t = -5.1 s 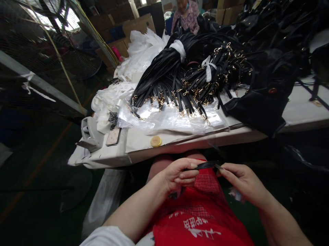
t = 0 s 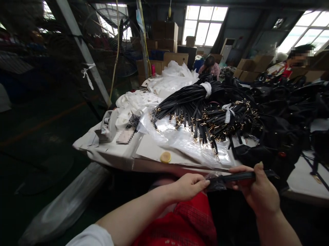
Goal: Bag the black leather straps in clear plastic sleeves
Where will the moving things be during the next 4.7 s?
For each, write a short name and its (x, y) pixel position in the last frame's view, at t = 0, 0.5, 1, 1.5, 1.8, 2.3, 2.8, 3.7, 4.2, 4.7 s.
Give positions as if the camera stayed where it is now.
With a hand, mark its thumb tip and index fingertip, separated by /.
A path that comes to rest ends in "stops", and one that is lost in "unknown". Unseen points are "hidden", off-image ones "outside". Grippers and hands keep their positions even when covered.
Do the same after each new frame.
black leather strap with gold clasps: (236, 178) (230, 182) (224, 184) (225, 189) (231, 190) (229, 191) (226, 193) (222, 189) (225, 192) (231, 187)
clear plastic sleeve: (217, 183) (214, 181) (215, 183) (220, 190) (228, 191) (230, 192) (229, 194) (225, 192) (223, 191) (227, 189)
left hand: (210, 182)/(206, 193) (213, 192)/(201, 192) (209, 180)/(206, 192) (209, 187)/(212, 185) (233, 201)/(238, 189) (228, 193)/(227, 194) (229, 197)/(233, 198) (220, 191)/(215, 202) (217, 189)/(208, 205) (228, 182)/(224, 194)
right hand: (251, 163)/(229, 172) (225, 178)/(223, 178) (225, 182)/(223, 180) (241, 190)/(238, 184) (243, 193)/(239, 188) (239, 191)/(239, 185) (239, 191)/(236, 185) (237, 185)/(232, 183) (248, 183)/(240, 180) (260, 175)/(240, 167)

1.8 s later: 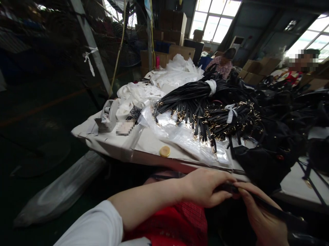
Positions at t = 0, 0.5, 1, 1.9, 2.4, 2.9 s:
black leather strap with gold clasps: (229, 187) (226, 188) (224, 190) (219, 186) (223, 189) (230, 185)
left hand: (231, 198)/(237, 187) (226, 190)/(224, 191) (227, 194)/(230, 195) (218, 188)/(211, 198) (215, 186)/(204, 200) (227, 180)/(222, 191)
right hand: (241, 191)/(237, 186) (237, 189)/(236, 183) (237, 189)/(233, 184) (235, 184)/(230, 181) (246, 182)/(238, 179) (260, 176)/(240, 166)

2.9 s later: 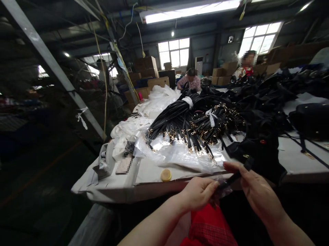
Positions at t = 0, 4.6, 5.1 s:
right hand: (240, 167)/(226, 164) (233, 142)/(234, 139) (207, 162)/(211, 160)

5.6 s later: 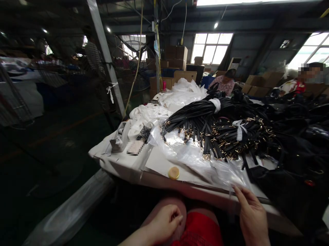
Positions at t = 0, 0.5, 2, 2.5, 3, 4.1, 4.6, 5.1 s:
clear plastic sleeve: (229, 176) (229, 185) (193, 207) (150, 212) (160, 222) (147, 191) (165, 187) (175, 201)
left hand: (181, 217)/(180, 223) (199, 203)/(199, 211) (192, 224)/(183, 240) unknown
right hand: (234, 188)/(234, 186) (219, 207)/(217, 205) (203, 191)/(196, 185) (190, 174)/(187, 174) (189, 191)/(180, 195) (173, 183)/(175, 171) (169, 193)/(172, 176) (178, 199)/(179, 205)

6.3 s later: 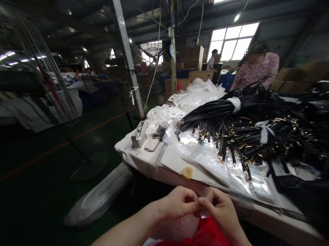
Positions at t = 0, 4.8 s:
right hand: (198, 198)/(210, 209) (202, 187)/(193, 182)

